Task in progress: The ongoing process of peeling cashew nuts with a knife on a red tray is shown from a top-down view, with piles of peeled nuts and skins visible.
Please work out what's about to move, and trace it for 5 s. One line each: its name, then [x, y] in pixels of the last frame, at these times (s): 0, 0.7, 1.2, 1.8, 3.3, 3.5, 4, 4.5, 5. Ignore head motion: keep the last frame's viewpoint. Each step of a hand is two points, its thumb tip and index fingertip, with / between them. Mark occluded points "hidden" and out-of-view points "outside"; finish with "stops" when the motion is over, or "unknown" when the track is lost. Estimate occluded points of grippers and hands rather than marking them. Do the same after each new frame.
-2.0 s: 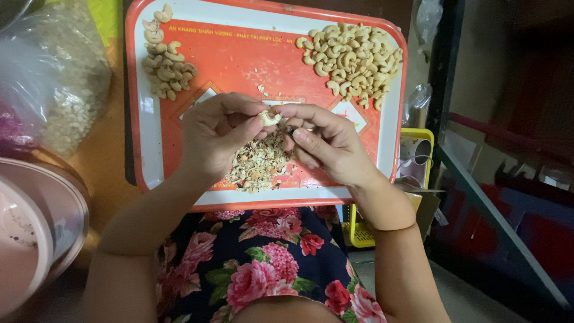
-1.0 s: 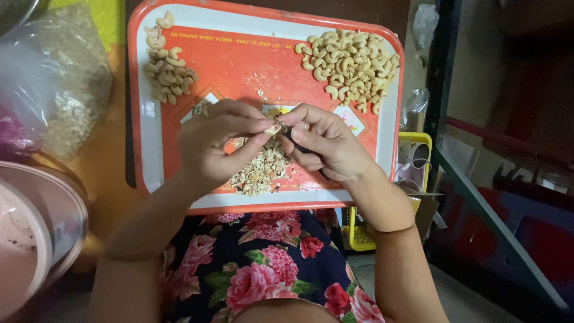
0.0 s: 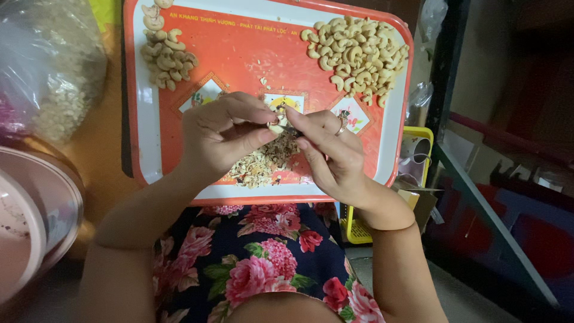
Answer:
pale cashew nut: [276, 127] [284, 130] [278, 125] [275, 125] [280, 139] [281, 137] [279, 146] [276, 138] [267, 104]
small dark peeling knife: [294, 133] [302, 132] [299, 139] [293, 140] [291, 149] [293, 150] [289, 149] [294, 140] [286, 122]
left hand: [270, 133]/[268, 116] [273, 136]/[276, 120] [272, 133]/[267, 121] [268, 135]/[266, 113] [274, 142]/[279, 128] [277, 145]/[282, 120] [273, 147]/[269, 137] [271, 138]/[265, 131] [260, 110]/[262, 91]
right hand: [301, 136]/[290, 112] [310, 134]/[297, 119] [304, 142]/[289, 115] [298, 144]/[286, 121] [297, 143]/[287, 130] [300, 141]/[287, 131] [296, 152]/[284, 135] [304, 146]/[286, 132] [292, 126]/[279, 100]

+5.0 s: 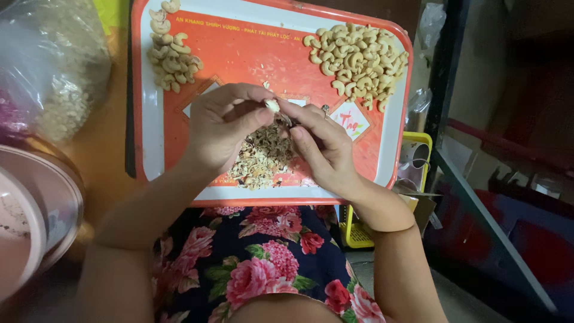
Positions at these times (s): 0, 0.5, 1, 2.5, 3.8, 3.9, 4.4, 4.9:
pale cashew nut: [272, 106] [274, 123] [275, 129] [275, 127] [280, 122] [279, 122] [278, 121] [276, 117]
small dark peeling knife: [291, 123] [292, 140] [291, 140] [291, 140] [297, 136] [297, 136] [295, 136] [304, 132]
left hand: [265, 112]/[267, 93] [271, 127]/[271, 112] [273, 134]/[269, 120] [272, 131]/[268, 120] [270, 129]/[273, 111] [271, 132]/[274, 114] [273, 127]/[277, 111] [268, 126]/[271, 110]
right hand: [296, 127]/[283, 102] [297, 142]/[289, 122] [295, 143]/[284, 122] [297, 139]/[285, 120] [297, 138]/[288, 115] [300, 136]/[288, 116] [296, 134]/[287, 116] [307, 136]/[300, 112]

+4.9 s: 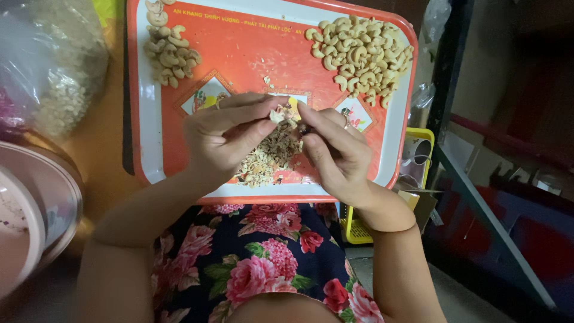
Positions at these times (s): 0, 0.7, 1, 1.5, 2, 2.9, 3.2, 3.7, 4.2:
pale cashew nut: [277, 115] [281, 123] [281, 124] [279, 131] [280, 130] [275, 133] [273, 135] [271, 92] hidden
small dark peeling knife: [306, 131] [294, 137] [293, 137] [290, 139] [290, 141] [293, 148] [293, 150] [334, 118] [386, 95]
left hand: [269, 124]/[272, 108] [277, 133]/[280, 114] [278, 130]/[282, 114] [276, 130]/[272, 110] [281, 143]/[277, 113] [270, 140]/[273, 111] [267, 142]/[271, 105] [240, 72]/[249, 55] [277, 98]/[275, 88]
right hand: [309, 135]/[302, 110] [297, 140]/[287, 122] [295, 139]/[286, 122] [295, 143]/[285, 123] [298, 145]/[286, 132] [299, 153]/[285, 136] [302, 157]/[293, 131] [335, 120]/[325, 97] [403, 80]/[393, 51]

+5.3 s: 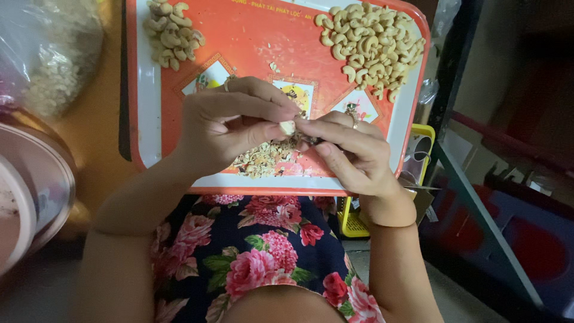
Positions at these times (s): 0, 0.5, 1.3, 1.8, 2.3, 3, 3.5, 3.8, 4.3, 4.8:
pale cashew nut: [287, 127] [284, 123] [285, 127] [283, 140] [284, 135] [285, 123] [284, 110] [286, 109] [283, 107] [289, 107]
small dark peeling knife: [309, 141] [307, 140] [314, 143] [311, 150] [306, 143] [309, 135] [296, 120] [299, 116] [304, 115] [310, 114]
left hand: [288, 130]/[289, 119] [285, 136]/[283, 105] [289, 142]/[289, 110] [288, 148]/[286, 126] [289, 141]/[282, 124] [293, 134]/[282, 108] [287, 124]/[282, 95] [284, 117]/[282, 90] [281, 116]/[280, 93] [288, 119]/[286, 95]
right hand: [320, 144]/[302, 121] [312, 146]/[301, 120] [306, 150]/[301, 123] [306, 156]/[304, 132] [304, 149]/[301, 127] [302, 140]/[299, 116] [306, 121]/[299, 103] [309, 122]/[303, 103] [302, 116]/[293, 97] [313, 117]/[303, 94]

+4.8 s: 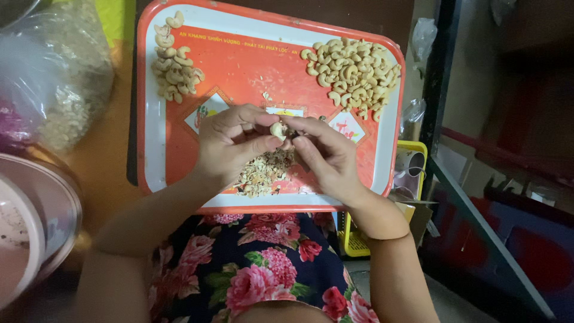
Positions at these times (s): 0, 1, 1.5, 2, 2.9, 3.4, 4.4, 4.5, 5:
pale cashew nut: [278, 131] [276, 146] [278, 148] [278, 146] [279, 139] [281, 137] [308, 136] stops
small dark peeling knife: [295, 135] [300, 157] [304, 161] [292, 154] [296, 146] [298, 141] [329, 151] [324, 153] [317, 153]
left hand: [277, 141]/[275, 120] [273, 153]/[276, 131] [273, 151]/[277, 135] [274, 147]/[277, 132] [274, 145]/[271, 128] [280, 146]/[274, 120] [308, 148]/[315, 121] [306, 150]/[312, 127] [302, 154]/[307, 130]
right hand: [298, 138]/[287, 119] [296, 161]/[285, 138] [296, 162]/[282, 140] [296, 156]/[283, 135] [290, 140]/[276, 128] [300, 146]/[289, 126] [338, 157]/[335, 129] [327, 158]/[325, 134] [316, 160]/[316, 138]

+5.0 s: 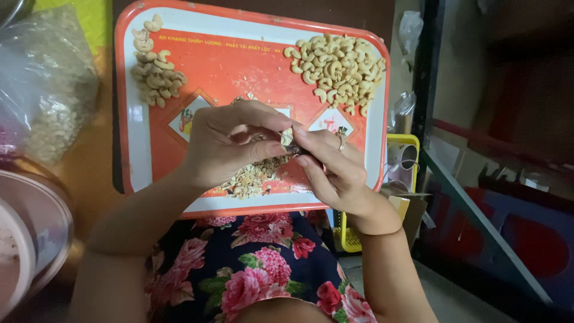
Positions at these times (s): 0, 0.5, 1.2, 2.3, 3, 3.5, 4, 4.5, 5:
pale cashew nut: [287, 136] [287, 135] [289, 129] [288, 124] [285, 113] [288, 120] [287, 117] [283, 113] [288, 116]
small dark peeling knife: [299, 150] [297, 146] [298, 136] [297, 132] [309, 130] [301, 131] [297, 126] [305, 131] [304, 128]
left hand: [283, 152]/[286, 127] [280, 150]/[282, 124] [280, 139]/[284, 118] [279, 134]/[282, 115] [276, 122]/[279, 104] [281, 131]/[281, 115] [280, 123]/[280, 111] [273, 121]/[273, 106] [281, 123]/[279, 109]
right hand: [299, 157]/[296, 135] [300, 150]/[295, 130] [307, 137]/[295, 121] [304, 131]/[295, 116] [310, 135]/[300, 108] [305, 135]/[296, 111] [300, 126]/[293, 105] [306, 134]/[299, 110] [303, 127]/[294, 109]

